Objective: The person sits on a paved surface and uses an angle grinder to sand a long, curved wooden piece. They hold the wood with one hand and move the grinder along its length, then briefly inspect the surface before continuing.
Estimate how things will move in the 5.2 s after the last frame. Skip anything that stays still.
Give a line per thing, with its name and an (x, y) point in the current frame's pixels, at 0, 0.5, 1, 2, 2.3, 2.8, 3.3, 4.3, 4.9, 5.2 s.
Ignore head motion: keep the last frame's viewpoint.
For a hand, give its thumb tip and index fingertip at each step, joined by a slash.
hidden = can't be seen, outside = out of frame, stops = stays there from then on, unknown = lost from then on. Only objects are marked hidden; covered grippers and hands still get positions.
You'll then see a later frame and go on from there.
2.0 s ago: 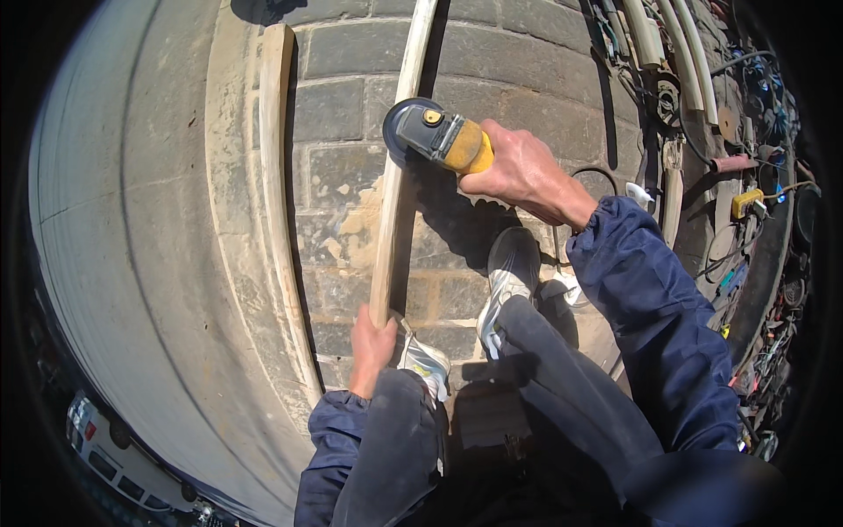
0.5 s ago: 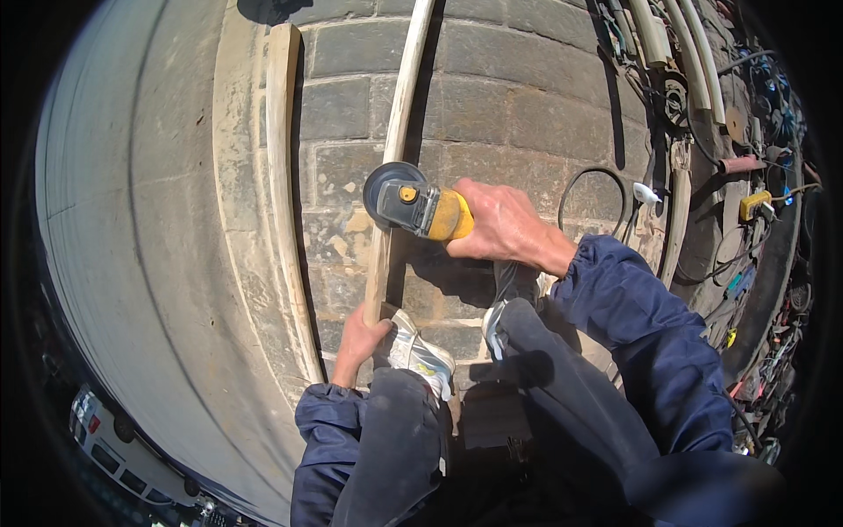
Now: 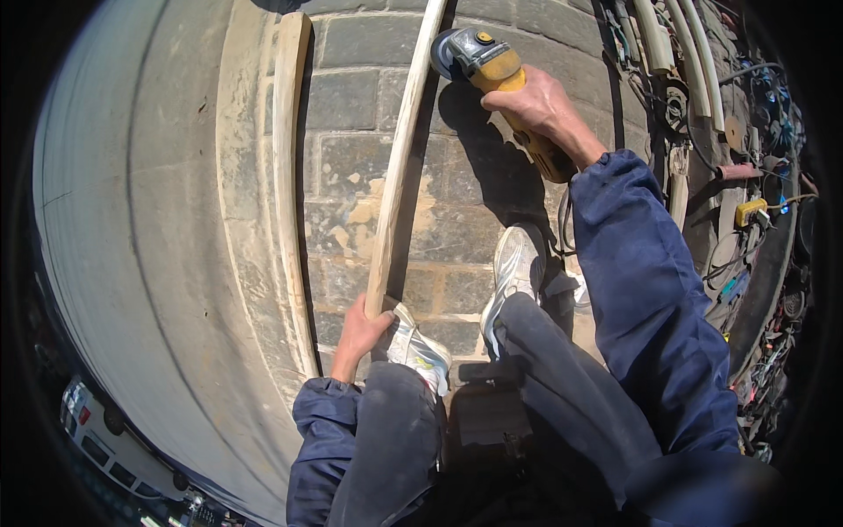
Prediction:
yellow angle grinder: (499, 74) (442, 249) (433, 261) (454, 150) (452, 191) (478, 100) (440, 197) (473, 107) (497, 82) (508, 159)
long curved wooden pole: (395, 171) (393, 183) (391, 181) (379, 194) (380, 203) (387, 188) (377, 220) (386, 177) (386, 180) (381, 186)
right hand: (487, 107)/(505, 93) (453, 269)/(461, 231) (443, 280)/(449, 240) (454, 201)/(470, 170) (452, 223)/(465, 187) (465, 139)/(481, 117) (451, 221)/(460, 182) (463, 145)/(484, 121) (483, 115)/(503, 102) (494, 185)/(509, 160)

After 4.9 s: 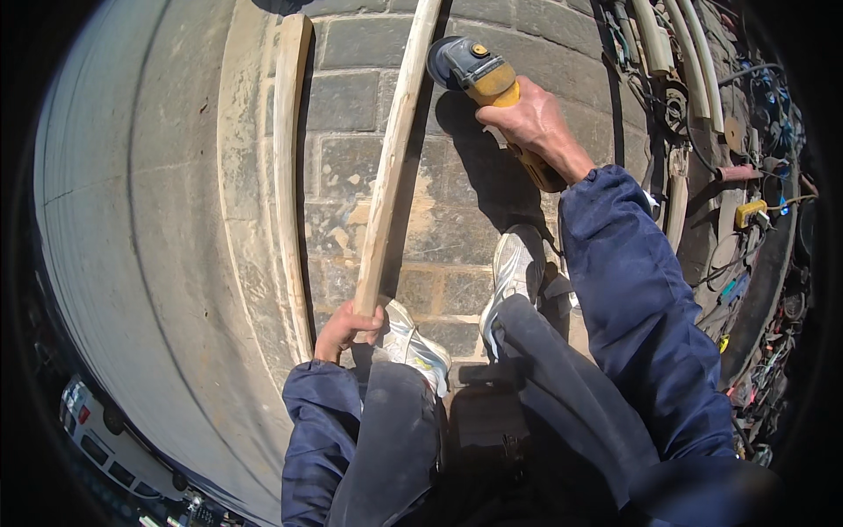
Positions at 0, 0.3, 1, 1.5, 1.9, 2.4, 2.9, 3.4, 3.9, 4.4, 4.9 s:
yellow angle grinder: (495, 84) (507, 161) (459, 154) (459, 148) (476, 141) (457, 139) (444, 194) (539, 165) (552, 194) (550, 197) (559, 196)
long curved wooden pole: (386, 182) (381, 188) (382, 184) (381, 187) (384, 184) (380, 187) (375, 221) (388, 185) (397, 140) (404, 108) (204, 154)
left hand: (379, 322)/(380, 316) (379, 323)/(381, 316) (379, 322)/(380, 316) (377, 322)/(378, 316) (379, 321)/(379, 316) (377, 322)/(378, 317) (376, 323)/(378, 316) (391, 321)/(385, 318) (397, 278)/(370, 256) (424, 132)/(415, 145) (258, 138)/(260, 158)
right hand: (482, 118)/(502, 104) (492, 187)/(508, 162) (458, 180)/(474, 149) (456, 181)/(469, 149) (465, 178)/(476, 146) (455, 179)/(469, 148) (451, 217)/(455, 181) (519, 189)/(533, 170) (534, 211)/(542, 197) (537, 216)/(544, 203) (544, 211)/(548, 198)

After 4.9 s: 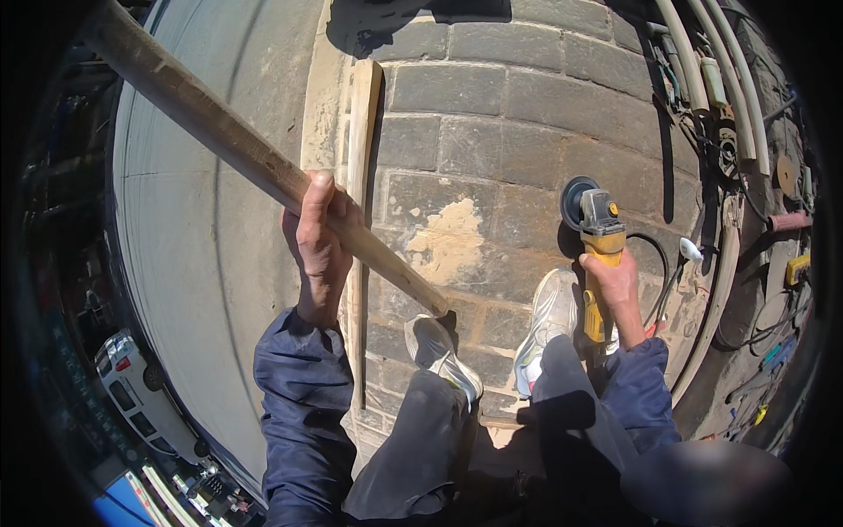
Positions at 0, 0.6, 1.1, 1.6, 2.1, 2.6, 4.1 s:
yellow angle grinder: (603, 244) (622, 239) (637, 246) (629, 252) (606, 248) (498, 293) (541, 221)
long curved wooden pole: (283, 182) (322, 272) (406, 240) (426, 247) (428, 243) (433, 287) (448, 262)
left hand: (324, 176)/(326, 190) (253, 320)/(262, 321) (345, 294)/(364, 283) (390, 262)/(425, 255) (388, 306)/(380, 289) (402, 342)/(394, 329) (389, 351)/(386, 344)
right hand: (585, 258)/(594, 245) (605, 252)/(611, 240) (618, 258)/(625, 247) (611, 266)/(618, 257) (584, 265)/(596, 249) (495, 315)/(509, 283) (535, 247)/(554, 219)

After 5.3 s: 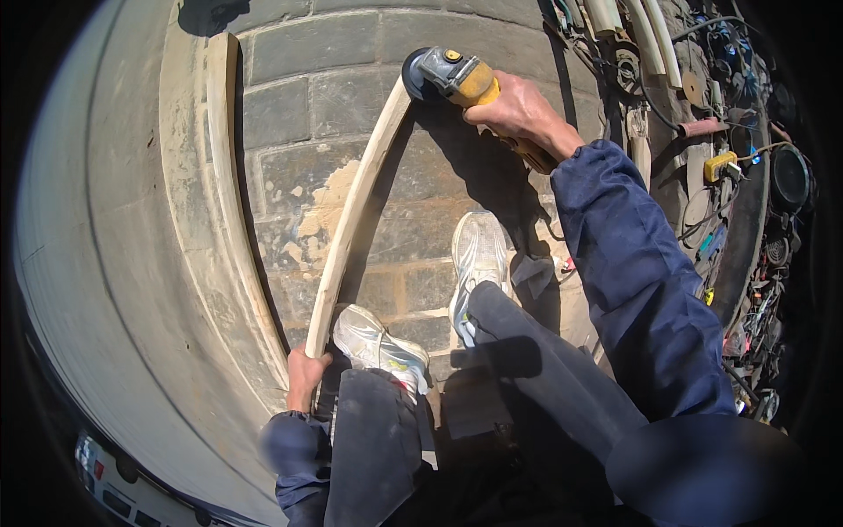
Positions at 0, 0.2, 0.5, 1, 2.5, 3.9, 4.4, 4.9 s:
yellow angle grinder: (476, 86) (460, 106) (425, 155) (403, 213) (452, 126) (423, 186) (426, 202) (410, 225)
long curved wooden pole: (342, 237) (341, 237) (338, 243) (331, 252) (333, 247) (330, 255) (328, 263) (333, 265)
left hand: (329, 357)/(322, 350) (327, 359)/(319, 352) (327, 355)/(318, 353) (323, 357)/(315, 353) (321, 368)/(319, 365) (317, 373)/(316, 367) stops
right hand: (467, 119)/(479, 101) (449, 144)/(462, 120) (439, 180)/(450, 146) (421, 231)/(429, 192) (446, 161)/(461, 137) (434, 212)/(440, 174) (435, 226)/(440, 188) (424, 242)/(424, 200)

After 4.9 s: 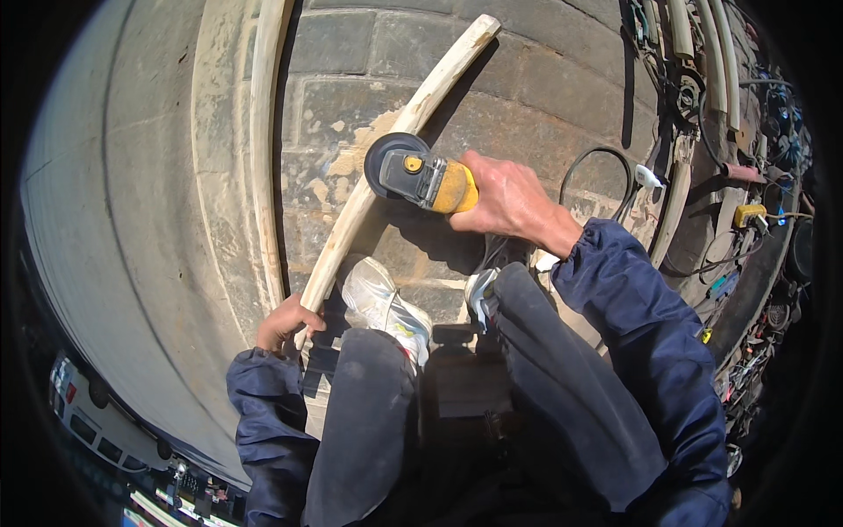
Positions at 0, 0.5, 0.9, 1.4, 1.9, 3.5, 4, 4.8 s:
yellow angle grinder: (450, 187) (447, 189) (506, 126) (531, 98) (507, 125) (540, 80) (502, 110) (556, 64)
right hand: (463, 208)/(470, 165) (457, 209)/(472, 171) (495, 163)/(514, 133) (515, 128)/(532, 106) (499, 155)/(514, 126) (517, 104)/(531, 91) (494, 135)/(511, 112) (531, 88)/(545, 78)

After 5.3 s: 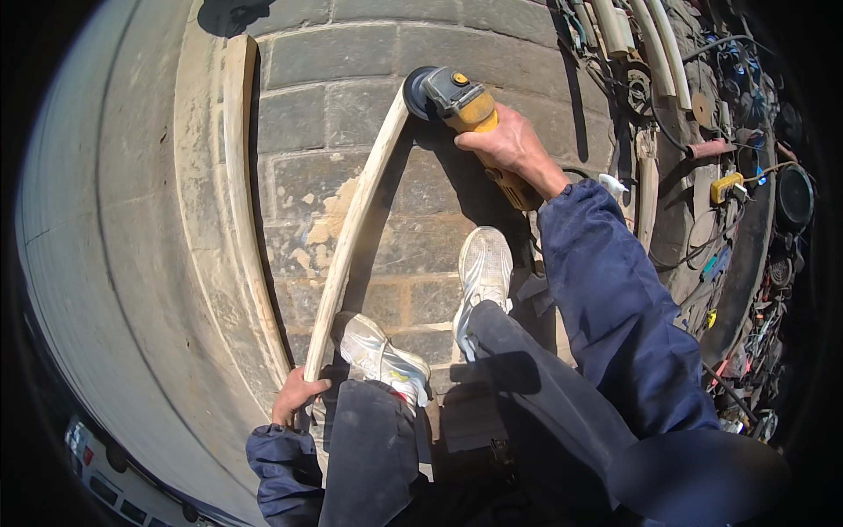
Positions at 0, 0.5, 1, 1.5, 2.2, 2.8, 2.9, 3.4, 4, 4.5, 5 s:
yellow angle grinder: (476, 113) (423, 228) (460, 142) (476, 118) (410, 250) (394, 266) (407, 245) (397, 270) (415, 219) (457, 104) (442, 132)
long curved wooden pole: (340, 263) (344, 266) (342, 266) (340, 265) (337, 275) (332, 288) (334, 281) (334, 290) (338, 276) (344, 267) (343, 270)
left hand: (329, 385)/(323, 382) (334, 378)/(329, 374) (329, 375)/(323, 370) (322, 371)/(310, 365) (322, 371)/(308, 365) (320, 371)/(309, 364) (318, 371)/(307, 363) (323, 368)/(313, 359) (329, 369)/(322, 365) (334, 368)/(326, 364) (339, 373)/(331, 374)
right hand: (459, 143)/(474, 125) (431, 250)/(437, 211) (452, 175)/(469, 146) (462, 155)/(480, 134) (419, 270)/(427, 233) (407, 281)/(415, 241) (418, 268)/(425, 229) (410, 287)/(415, 247) (420, 243)/(431, 207) (443, 139)/(460, 119) (434, 167)/(449, 140)

